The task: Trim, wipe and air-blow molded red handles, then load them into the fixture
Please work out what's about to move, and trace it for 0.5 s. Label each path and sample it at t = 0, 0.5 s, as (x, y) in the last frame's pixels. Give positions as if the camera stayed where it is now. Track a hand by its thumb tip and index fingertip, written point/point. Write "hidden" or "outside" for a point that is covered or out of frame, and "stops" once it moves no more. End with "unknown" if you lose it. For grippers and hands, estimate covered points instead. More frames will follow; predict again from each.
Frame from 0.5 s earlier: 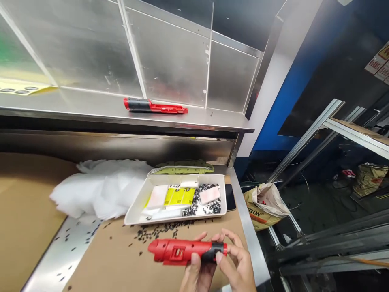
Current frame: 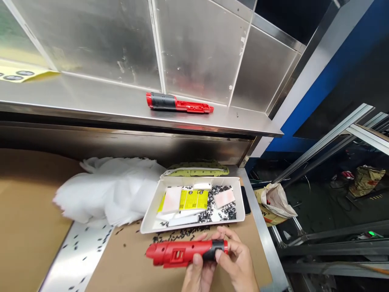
red and black molded handle: (187, 252) (169, 238)
right hand: (215, 250)/(210, 247) (205, 236)/(203, 236)

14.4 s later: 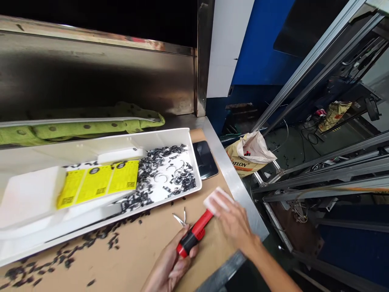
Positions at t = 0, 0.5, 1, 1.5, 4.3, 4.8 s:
small pinkish-white sponge: (218, 202) (200, 230) (213, 214) (228, 203) (246, 195) (231, 218)
left hand: (191, 227)/(191, 246) (194, 227)/(194, 241) (192, 226)/(193, 240) (195, 226)/(200, 230) unknown
right hand: (216, 224)/(203, 210) (209, 232)/(196, 218) (215, 225)/(205, 211) (225, 231)/(212, 215) (242, 207)/(238, 194) (232, 227)/(220, 209)

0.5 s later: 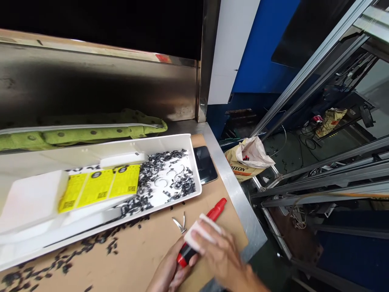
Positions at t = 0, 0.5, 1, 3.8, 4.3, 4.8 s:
red and black molded handle: (204, 230) (200, 234) (202, 230) hidden (199, 237) (201, 239)
small pinkish-white sponge: (201, 233) (214, 217) (228, 206) (246, 198) (231, 221) (229, 219)
left hand: (195, 230)/(194, 244) (193, 229)/(193, 243) (196, 229)/(200, 233) unknown
right hand: (209, 235)/(196, 220) (215, 228)/(205, 213) (225, 234)/(213, 218) (242, 211)/(237, 197) (232, 230)/(220, 212) (231, 227)/(218, 211)

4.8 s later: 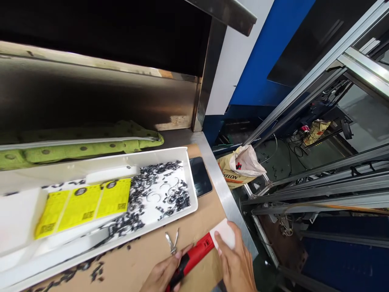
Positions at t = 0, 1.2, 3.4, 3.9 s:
red and black molded handle: (193, 256) (193, 248) hidden (351, 232)
small pinkish-white sponge: (223, 235) (221, 225) hidden hidden
right hand: (224, 243)/(212, 226) (209, 250)/(207, 227) unknown

